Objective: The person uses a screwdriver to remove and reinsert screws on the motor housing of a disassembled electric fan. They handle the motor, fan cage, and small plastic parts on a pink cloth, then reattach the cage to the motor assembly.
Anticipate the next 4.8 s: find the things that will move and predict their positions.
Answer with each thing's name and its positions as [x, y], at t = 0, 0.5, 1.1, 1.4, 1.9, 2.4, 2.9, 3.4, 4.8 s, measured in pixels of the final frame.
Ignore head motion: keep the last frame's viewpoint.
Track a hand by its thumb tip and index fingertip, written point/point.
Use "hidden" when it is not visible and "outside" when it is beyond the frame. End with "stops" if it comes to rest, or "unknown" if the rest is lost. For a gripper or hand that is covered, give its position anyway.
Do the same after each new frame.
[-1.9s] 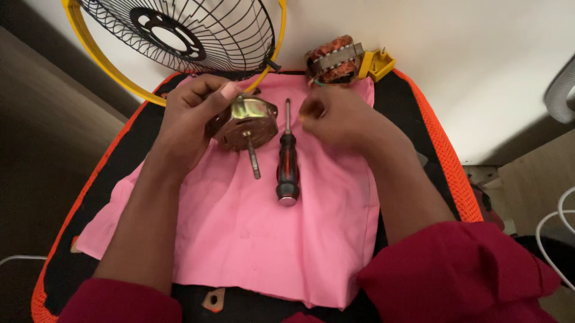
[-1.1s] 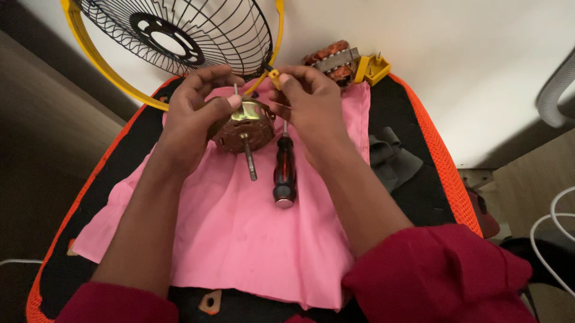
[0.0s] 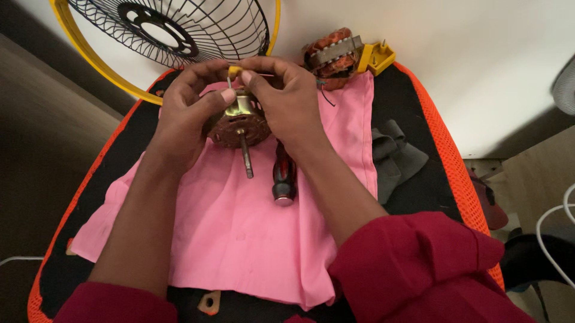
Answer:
metal fan motor housing with shaft: [240, 121] [238, 121] [239, 120] [238, 120] [236, 119] [237, 116] [213, 102] [187, 103] [189, 106]
red and black screwdriver: [284, 161] [284, 161] [284, 161] [284, 161] [284, 161] [284, 161] [283, 157] [278, 113] [267, 56]
small yellow plastic piece: [234, 71] [243, 72] [239, 75] [232, 73] [231, 77] [234, 78] [195, 63] [162, 65] [167, 70]
left hand: [229, 95]/[227, 66] [226, 94]/[233, 71] [228, 96]/[223, 69] [228, 96]/[230, 68] [225, 89]/[226, 74] [221, 86]/[226, 75] [185, 73]/[184, 63] [157, 73]/[156, 66] [157, 73]/[160, 70]
right hand: [247, 75]/[243, 66] [243, 82]/[244, 67] [245, 71]/[248, 53] [240, 75]/[244, 56] [244, 74]/[243, 60] [246, 71]/[246, 60] [271, 119]/[289, 101] [277, 81]/[272, 49] [313, 24]/[314, 29]

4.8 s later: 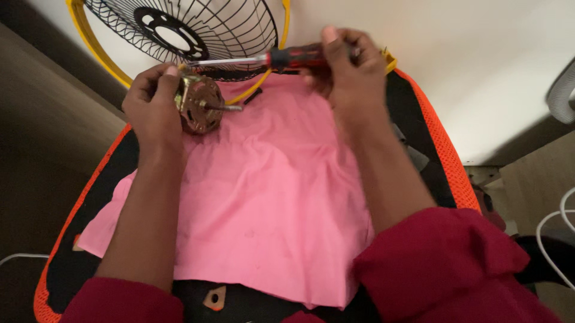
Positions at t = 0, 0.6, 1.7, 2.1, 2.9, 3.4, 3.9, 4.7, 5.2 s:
metal fan motor housing with shaft: [199, 104] [209, 107] [202, 104] [201, 103] [205, 103] [209, 102] stops
red and black screwdriver: [286, 58] [282, 79] [275, 75] [274, 72] [278, 67] [283, 68] [287, 75] [287, 71] [294, 71]
small yellow plastic piece: [181, 67] [192, 67] [182, 67] [183, 67] [179, 64] [186, 64] [192, 63] [189, 60] [197, 61]
left hand: [171, 70]/[173, 67] [184, 71]/[185, 65] [167, 71]/[173, 67] [165, 69]/[173, 64] [174, 67]/[173, 66] [180, 67]/[179, 64] [187, 68]/[186, 65] [184, 69]/[170, 67] [189, 69]/[178, 65]
right hand: [331, 30]/[330, 35] [320, 57]/[320, 64] [311, 59]/[312, 63] [304, 68]/[316, 56] [311, 70]/[318, 47] [308, 65]/[323, 46] [305, 65]/[327, 61] [309, 69]/[338, 54] [312, 72]/[350, 61]

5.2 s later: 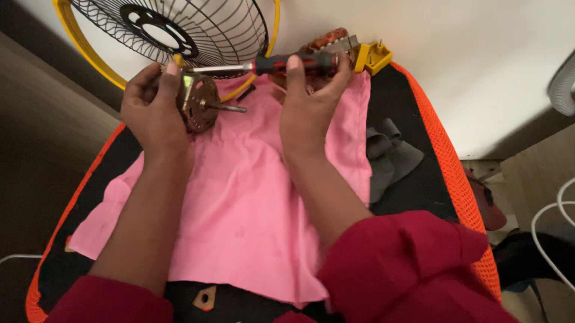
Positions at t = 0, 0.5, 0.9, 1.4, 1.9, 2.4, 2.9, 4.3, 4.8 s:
red and black screwdriver: [270, 66] [275, 69] [267, 76] [263, 74] [268, 73] [270, 74] [269, 74] [266, 76] [264, 76]
small yellow plastic piece: [178, 60] [183, 62] [176, 68] [166, 75] [166, 76] [166, 76] [165, 76] [161, 77] [159, 78]
left hand: [170, 68]/[160, 66] [176, 70]/[164, 66] [170, 74]/[158, 70] [174, 72]/[157, 72] [173, 73]/[164, 77] [172, 72]/[164, 74] [173, 72]/[164, 74] [173, 73]/[158, 71] [173, 74]/[156, 71]
right hand: [294, 64]/[335, 50] [295, 69]/[335, 62] [284, 78]/[324, 65] [281, 74]/[320, 62] [288, 69]/[325, 64] [289, 71]/[329, 62] [288, 72]/[329, 65] [282, 74]/[320, 64] [280, 74]/[318, 64]

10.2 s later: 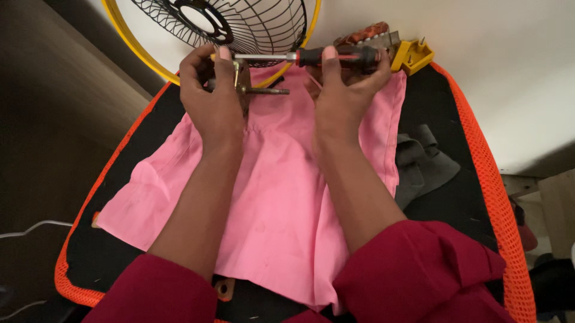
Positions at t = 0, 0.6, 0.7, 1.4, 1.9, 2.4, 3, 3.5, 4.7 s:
red and black screwdriver: [311, 57] [307, 52] [307, 54] [308, 55] [331, 71] [301, 142] [302, 164] stops
small yellow plastic piece: [213, 57] [209, 59] [210, 60] [210, 57] hidden hidden [236, 55] [232, 55] [220, 61]
long silver screw: hidden hidden hidden hidden hidden hidden [250, 61] [246, 60] [237, 60]
left hand: [223, 53]/[215, 48] [181, 54]/[210, 47] [182, 54]/[211, 49] [187, 52]/[214, 51] [212, 52]/[217, 47] [222, 53]/[211, 39] [224, 49]/[228, 46] [220, 46]/[228, 50] [207, 49]/[217, 56]
right hand: [328, 57]/[373, 51] [341, 50]/[376, 40] [338, 54]/[379, 38] [332, 53]/[375, 37] [374, 52]/[381, 62] [301, 82]/[306, 78] [245, 93]/[262, 51] [266, 99]/[263, 62] [263, 100]/[258, 62]

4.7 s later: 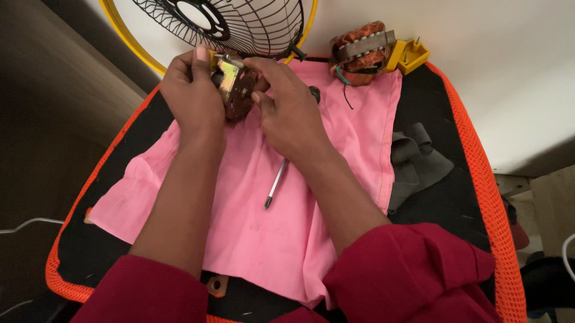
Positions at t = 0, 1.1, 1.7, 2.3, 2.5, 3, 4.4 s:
metal fan motor housing with shaft: [235, 87] [240, 85] [240, 87] [250, 84] [250, 87] [259, 89] [269, 86]
small yellow plastic piece: [213, 58] hidden hidden [216, 57] [218, 56] [234, 58] [229, 52]
long silver screw: [230, 57] [240, 58] [239, 59] [248, 55] [248, 57] [264, 62] hidden
left hand: [199, 47]/[210, 53] [220, 60]/[222, 53] [209, 48]/[213, 46] [233, 51]/[232, 42] [237, 51]/[236, 42] [253, 53]/[252, 46] [241, 42]/[244, 46]
right hand: [255, 97]/[249, 60] [259, 97]/[256, 60] [259, 97]/[257, 60] [270, 63]/[268, 63] [262, 65]/[264, 65] [274, 66]/[275, 68] [326, 57]/[322, 49]

